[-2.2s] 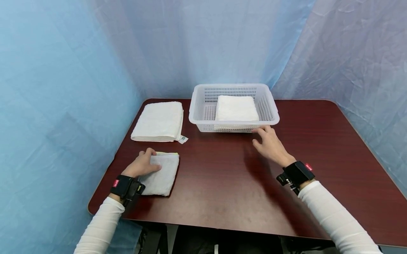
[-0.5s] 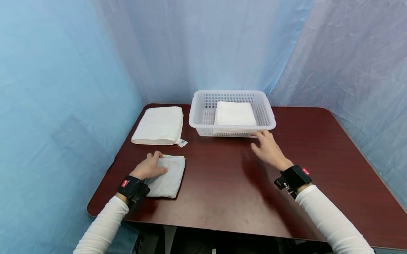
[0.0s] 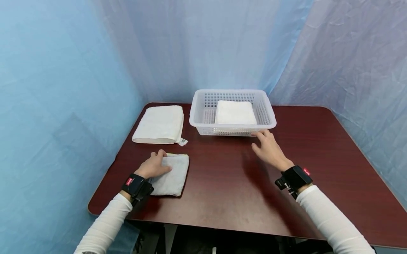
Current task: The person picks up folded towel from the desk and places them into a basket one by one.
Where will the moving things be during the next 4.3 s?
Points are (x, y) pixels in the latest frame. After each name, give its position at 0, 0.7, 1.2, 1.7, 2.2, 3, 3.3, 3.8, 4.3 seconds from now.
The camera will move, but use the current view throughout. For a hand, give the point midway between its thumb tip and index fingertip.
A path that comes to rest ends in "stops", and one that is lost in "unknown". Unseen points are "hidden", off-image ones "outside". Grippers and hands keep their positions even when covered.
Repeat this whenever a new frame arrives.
folded grey towel: (169, 174) (176, 174) (182, 173) (184, 173) (185, 172) (193, 170) (196, 170) (200, 171) (203, 171)
left hand: (169, 162) (176, 161) (181, 160) (182, 156) (184, 156) (192, 155) (194, 155) (199, 156) (202, 156)

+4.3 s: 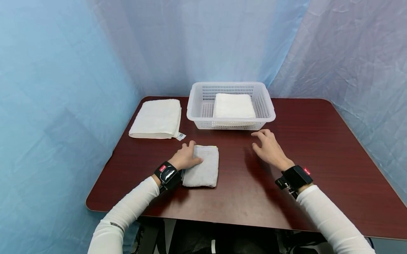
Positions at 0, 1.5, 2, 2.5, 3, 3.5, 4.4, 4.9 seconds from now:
folded grey towel: (202, 166) (211, 167) (213, 167) (215, 167) (216, 167) (218, 166) (222, 167) (223, 167)
left hand: (200, 151) (209, 152) (211, 152) (213, 152) (214, 152) (216, 152) (219, 153) (220, 154)
right hand: (254, 139) (254, 142) (252, 145) (248, 150) (243, 154) (241, 157) (235, 159) (233, 160)

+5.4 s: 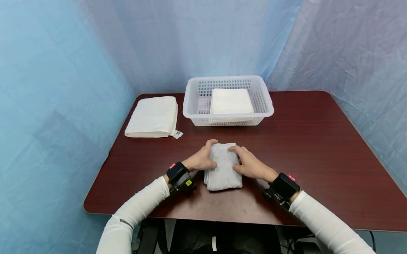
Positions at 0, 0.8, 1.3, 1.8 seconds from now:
folded grey towel: (223, 167) (225, 165) (225, 160) (227, 150)
left hand: (217, 152) (220, 152) (219, 146) (221, 139)
right hand: (232, 157) (234, 155) (236, 151) (239, 142)

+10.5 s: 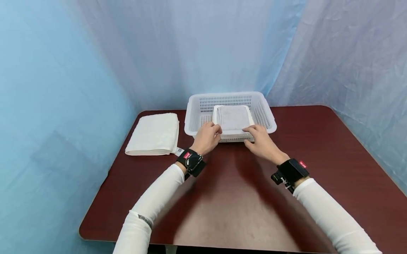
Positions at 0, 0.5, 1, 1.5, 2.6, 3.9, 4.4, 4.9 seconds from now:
left hand: (221, 133) (212, 134) (211, 134) (203, 134) (172, 131) (142, 138) stops

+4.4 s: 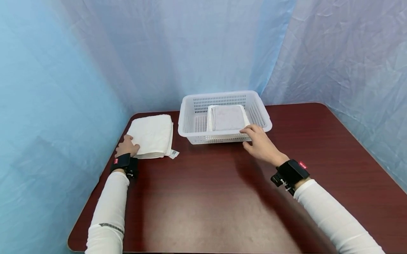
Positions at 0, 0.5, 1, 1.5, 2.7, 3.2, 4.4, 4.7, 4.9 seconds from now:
folded white towel with tag: (150, 135) (150, 136) (150, 136) (150, 138) (151, 144) (151, 148) stops
left hand: (135, 143) (135, 143) (135, 143) (135, 144) (134, 150) (135, 154) stops

